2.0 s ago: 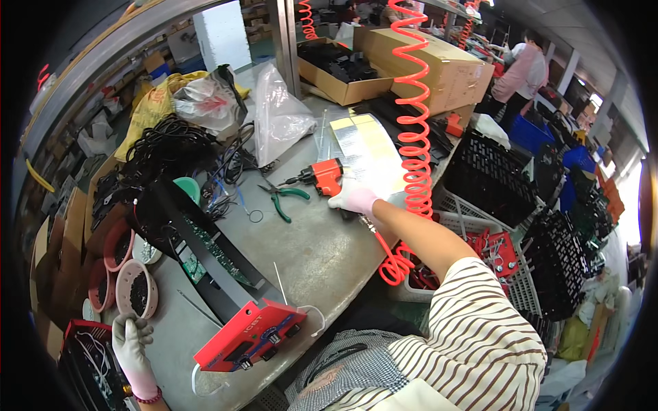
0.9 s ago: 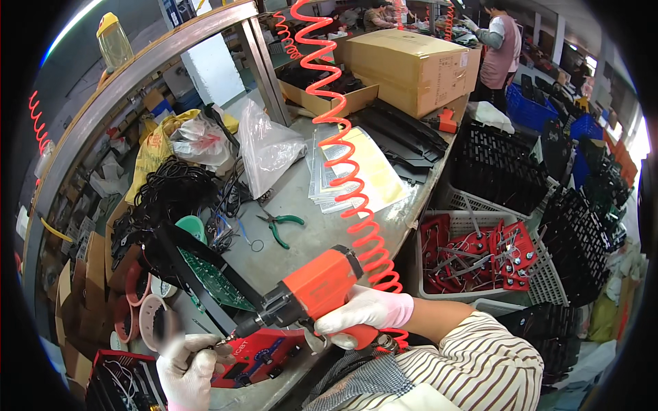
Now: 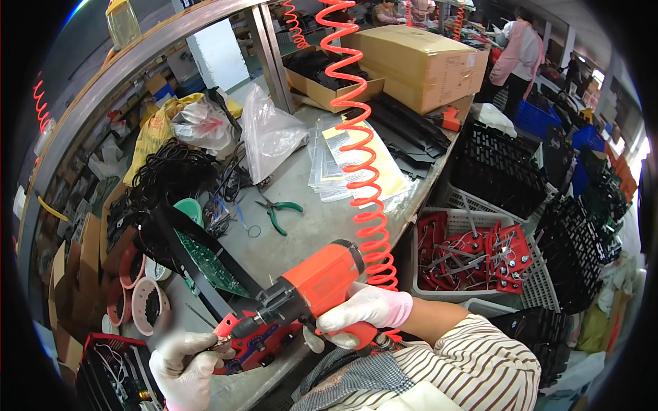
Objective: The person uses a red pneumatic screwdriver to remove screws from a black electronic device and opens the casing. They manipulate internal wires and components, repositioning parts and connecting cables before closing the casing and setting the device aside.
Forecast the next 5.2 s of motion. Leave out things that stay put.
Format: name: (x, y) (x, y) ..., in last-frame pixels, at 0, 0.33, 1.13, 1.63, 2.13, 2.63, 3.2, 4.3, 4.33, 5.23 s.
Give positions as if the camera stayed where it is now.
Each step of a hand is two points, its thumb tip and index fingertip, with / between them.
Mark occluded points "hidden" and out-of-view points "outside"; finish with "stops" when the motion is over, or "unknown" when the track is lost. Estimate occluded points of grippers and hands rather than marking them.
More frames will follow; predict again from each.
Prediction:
red pneumatic screwdriver: (321, 283) (321, 288) (352, 212) (306, 205) (215, 229) (199, 221) (324, 224) (322, 234) (323, 233) (317, 234)
black electronic device with red front panel: (211, 277) (211, 277) (211, 277) (234, 331) (249, 326) (249, 314) (208, 290) (234, 301) (233, 300) (223, 289)
small black screw: hidden hidden (261, 266) (254, 290) (229, 315) (227, 314) (227, 314) (326, 372) (326, 378) hidden
left hand: (202, 352)/(202, 339) (202, 355)/(202, 344) (242, 364)/(224, 277) (242, 348)/(227, 291) (236, 325)/(225, 280) (238, 318)/(227, 270) (182, 326)/(184, 314) (152, 231)/(153, 224) (153, 229)/(154, 222) (158, 230)/(161, 224)
right hand: (320, 323)/(311, 332) (314, 331)/(310, 337) (347, 256)/(349, 228) (324, 269)/(330, 233) (258, 283)/(262, 244) (217, 261)/(235, 212) (320, 229)/(320, 236) (325, 240)/(314, 251) (324, 242)/(315, 252) (316, 240)/(308, 252)

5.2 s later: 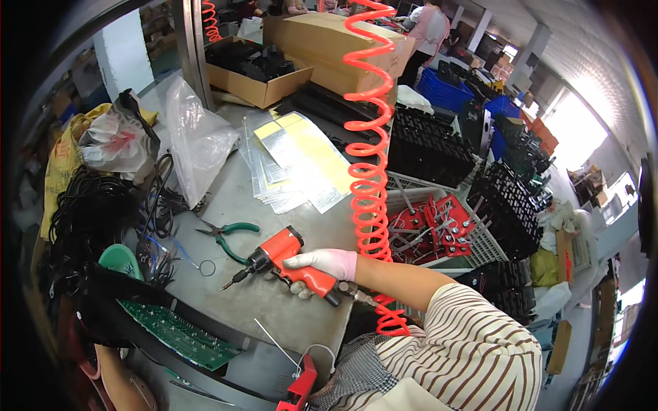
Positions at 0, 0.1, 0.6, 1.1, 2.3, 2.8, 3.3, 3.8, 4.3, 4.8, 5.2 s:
red pneumatic screwdriver: (283, 253) (284, 251) (282, 251) (308, 260) (335, 303) (312, 260) (289, 284) (286, 282) (291, 279) (287, 279) (279, 282)
black electronic device with red front panel: (190, 344) (188, 340) (194, 350) (194, 350) (194, 350) (194, 350) (215, 403) (233, 405) (232, 404) (243, 402) (254, 400)
small silver bolt: hidden hidden hidden hidden outside (241, 311) (238, 333) (239, 335) (240, 335) (242, 338) (241, 342)
left hand: (91, 291)/(91, 282) (92, 294)/(91, 284) (104, 384)/(92, 372) outside outside (158, 407)/(130, 385) (214, 385)/(196, 372) (244, 368)/(226, 358) (274, 352)/(270, 350) (264, 358)/(243, 359) (281, 350)/(259, 349)
right hand: (286, 261)/(277, 276) (286, 260)/(276, 275) (286, 260)/(278, 272) (314, 277)/(303, 289) (348, 359)/(349, 367) (314, 277)/(301, 282) (292, 293)/(296, 306) (290, 291)/(297, 303) (295, 289)/(290, 302) (294, 290)/(290, 304) (284, 295)/(297, 306)

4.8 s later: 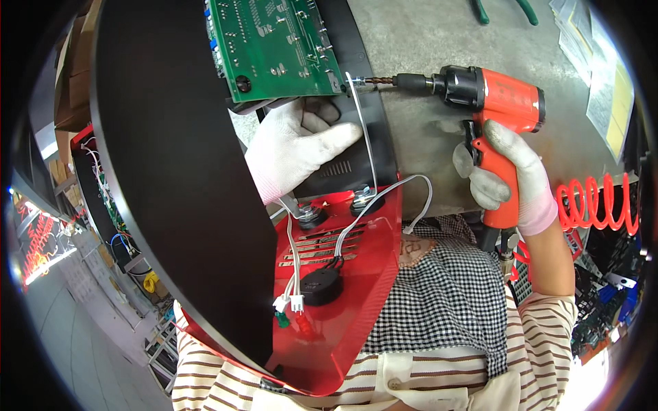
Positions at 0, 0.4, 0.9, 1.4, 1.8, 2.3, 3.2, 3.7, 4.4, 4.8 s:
red pneumatic screwdriver: (501, 103) (500, 95) (504, 92) (535, 86) (510, 92) (408, 72) (468, 65) (455, 66) (422, 71) (500, 91)
black electronic device with red front panel: (262, 154) (278, 166) (302, 91) (288, 61) (288, 61) (288, 61) (389, 144) (388, 144) (373, 142) (346, 155)
small black screw: (276, 370) (294, 377) (333, 352) (317, 380) (317, 380) (317, 380) (483, 381) (477, 382) (466, 379) (382, 335)
left hand: (354, 132)/(329, 102) (385, 148)/(361, 114) (299, 140)/(313, 106) outside outside (160, 52)/(175, 46) (333, 96)/(341, 76) (332, 97)/(333, 77) (341, 101)/(332, 90) (338, 104)/(334, 94)
right hand: (493, 123)/(461, 121) (485, 114)/(474, 142) (471, 116)/(462, 121) (479, 124)/(472, 116) (476, 116)/(469, 117) (482, 113)/(470, 118) (503, 118)/(482, 114) (500, 121)/(479, 119) (493, 116)/(477, 124) (484, 115)/(452, 113)

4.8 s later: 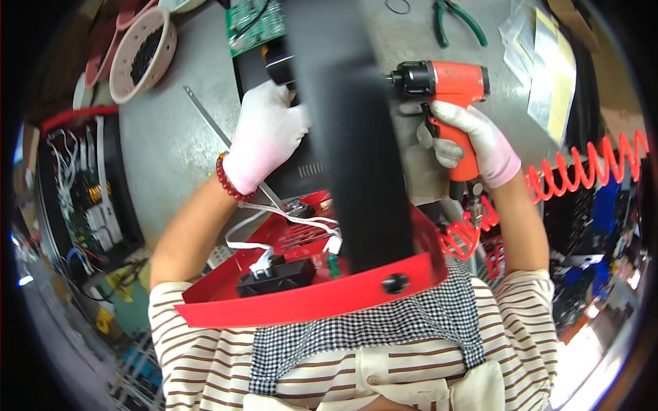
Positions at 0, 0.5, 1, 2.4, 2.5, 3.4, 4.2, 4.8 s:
red pneumatic screwdriver: (449, 87) (457, 87) (482, 91) (481, 79) (483, 96) (502, 107) (488, 99) (492, 98)
black electronic device with red front panel: (324, 149) (266, 129) (284, 123) (305, 94) (286, 100) stops
small black screw: (395, 284) (295, 277) (313, 189) hidden hidden hidden hidden hidden
left hand: (319, 104)/(314, 98) (275, 97)/(279, 87) (262, 254)/(247, 219) (232, 66)/(219, 59) (227, 73)/(216, 65) (119, 22)/(117, 11) (140, 58)/(142, 52) (140, 47)/(143, 44)
right hand: (439, 104)/(413, 108) (447, 100)/(430, 109) (490, 91)/(450, 75) (483, 56)/(465, 49) (488, 78)/(462, 68) (510, 108)/(489, 85) (494, 103)/(463, 90) (498, 100)/(461, 81)

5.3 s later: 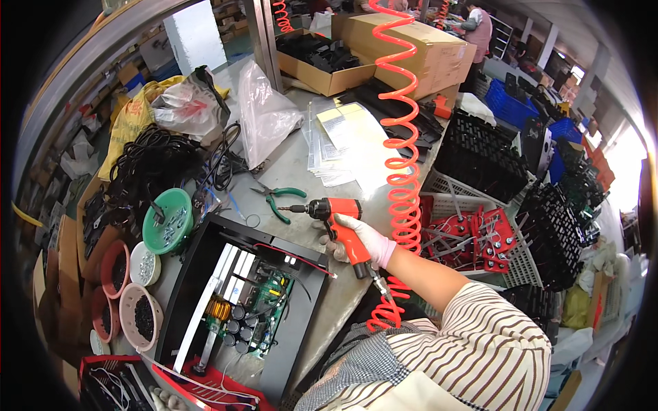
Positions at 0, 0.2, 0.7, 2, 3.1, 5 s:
left hand: (150, 396)/(149, 386) (141, 404)/(149, 404) (282, 360)/(280, 345) (329, 327)/(334, 319) (326, 327)/(337, 321) (315, 332)/(331, 330)

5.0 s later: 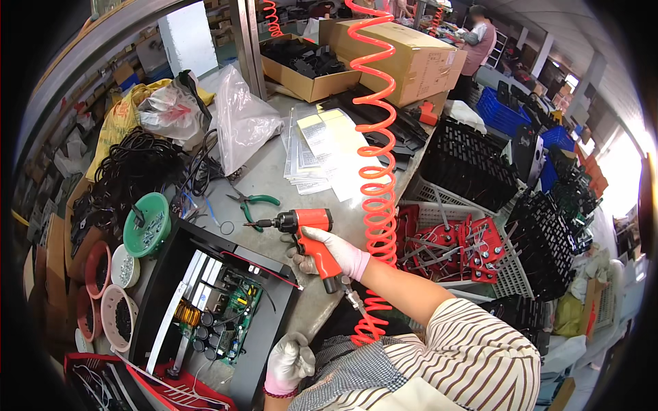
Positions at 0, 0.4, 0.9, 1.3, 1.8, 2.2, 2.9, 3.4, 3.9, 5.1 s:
red pneumatic screwdriver: (309, 225) (310, 226) (309, 226) (311, 226) (311, 224) (361, 201) (340, 289) (314, 244) (258, 201) (190, 221)
small black screw: hidden hidden hidden hidden hidden hidden (263, 371) (247, 296) (194, 239) (187, 279)
left hand: (286, 343)/(303, 342) (287, 341)/(303, 341) (299, 341)/(305, 333) (286, 344)/(300, 342) (293, 350)/(306, 349) (288, 381)/(290, 373) (266, 377)/(259, 367) (193, 349)/(167, 335) (174, 331)/(163, 338) (178, 329)/(165, 337)
right hand: (306, 228)/(290, 237) (307, 227)/(288, 236) (306, 228)/(288, 236) (306, 228)/(288, 237) (307, 225)/(290, 235) (365, 213)/(342, 222) (355, 328)/(326, 323) (327, 274)/(303, 263) (265, 213)/(252, 215) (205, 238)/(215, 227)

